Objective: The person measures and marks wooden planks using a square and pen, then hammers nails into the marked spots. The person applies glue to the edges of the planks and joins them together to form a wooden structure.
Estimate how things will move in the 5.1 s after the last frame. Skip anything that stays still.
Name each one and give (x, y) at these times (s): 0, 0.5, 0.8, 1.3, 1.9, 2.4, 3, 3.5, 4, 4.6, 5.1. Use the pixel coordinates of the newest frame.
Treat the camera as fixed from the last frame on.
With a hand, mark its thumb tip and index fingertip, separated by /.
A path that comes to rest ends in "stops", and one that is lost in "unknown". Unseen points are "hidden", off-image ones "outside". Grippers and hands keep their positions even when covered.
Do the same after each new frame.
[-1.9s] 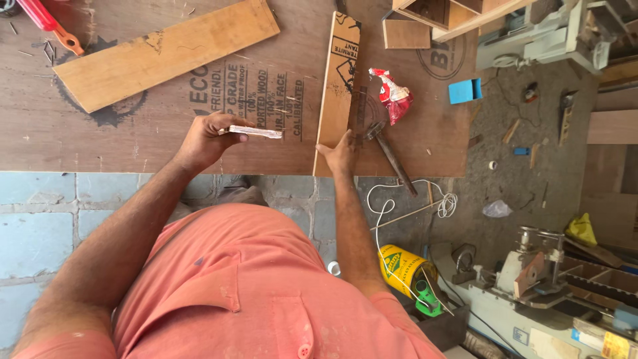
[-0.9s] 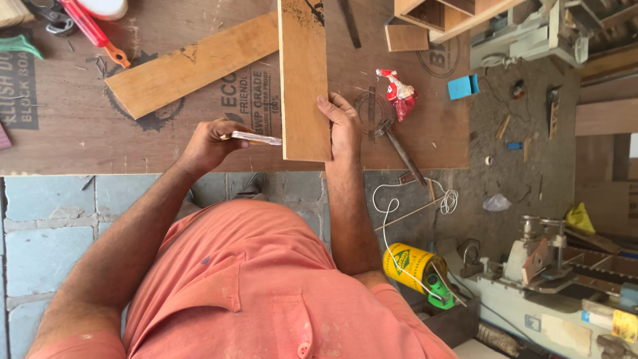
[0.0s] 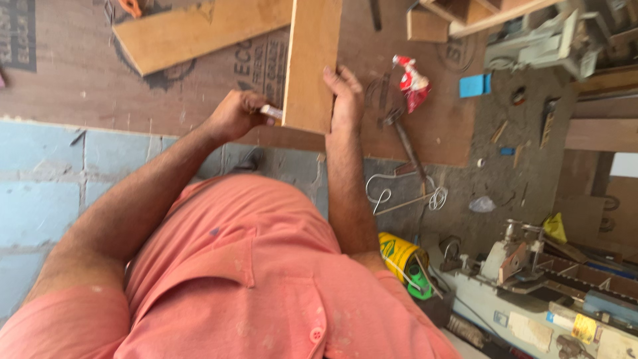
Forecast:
long wooden plank with black print: (312, 58) (304, 73) (300, 77) (293, 82) (303, 82) (305, 65) (299, 65) (293, 71) (290, 68) (288, 69) (291, 75)
short wooden piece with glued edge: (272, 114) (269, 117) (270, 119) (276, 122) (290, 115) (291, 94) (285, 91) stops
left hand: (273, 124)/(276, 112) (277, 126)/(280, 111) (278, 126)/(278, 115) (276, 126)/(278, 114) (275, 108)/(279, 97) (278, 84)/(282, 76) (274, 75)/(277, 64) (270, 72)/(271, 76) (272, 72)/(277, 67) (271, 73)/(275, 67) (268, 77)/(273, 71)
right hand: (330, 71)/(325, 66) (323, 70)/(318, 64) (320, 68)/(315, 62) (315, 68)/(313, 55) (309, 122)/(315, 101) (308, 97)/(314, 80) (303, 88)/(306, 75) (301, 92)/(306, 75) (299, 100)/(305, 87) (298, 91)/(300, 83) (302, 92)/(306, 79)

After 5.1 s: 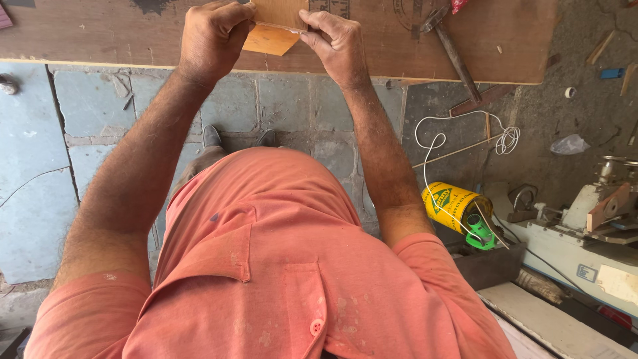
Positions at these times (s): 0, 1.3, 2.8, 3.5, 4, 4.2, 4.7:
long wooden plank with black print: (279, 12) (288, 2) (286, 1) outside outside (288, 1) (298, 3)
short wooden piece with glued edge: (270, 40) (279, 42) (276, 42) (279, 34) (283, 35) (283, 36) (291, 38)
left hand: (250, 20)/(252, 12) (252, 29)/(252, 25) (255, 22)/(251, 22) (249, 16)/(252, 10) (254, 11)/(255, 13) (251, 12)/(255, 12) (248, 19)/(259, 5)
right hand: (301, 34)/(301, 14) (302, 40)/(303, 21) (292, 33)/(303, 18) (304, 49)/(308, 28) (301, 48)/(306, 29) (300, 47)/(306, 28) (317, 45)/(325, 23)

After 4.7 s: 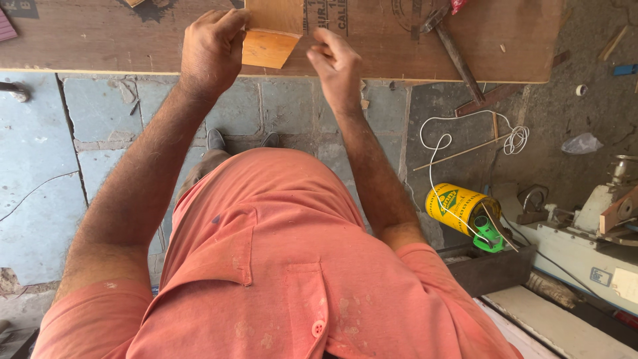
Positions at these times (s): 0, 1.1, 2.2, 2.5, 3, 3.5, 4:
long wooden plank with black print: (274, 15) outside stops
short wooden piece with glued edge: (269, 49) (158, 42) stops
small blue nail box: hidden outside (308, 24) (334, 12) (309, 8) stops
left hand: (239, 29)/(248, 15) (311, 154)/(316, 145) (233, 173)/(240, 160) (204, 169)/(213, 157) (210, 170)/(214, 160) (207, 157)/(210, 146) (307, 77)/(309, 62)
right hand: (310, 51)/(317, 29) (491, 84)/(501, 72) (314, 38)/(324, 35) (356, 16)/outside (333, 0)/(324, 2) outside (322, 64)/(313, 61)

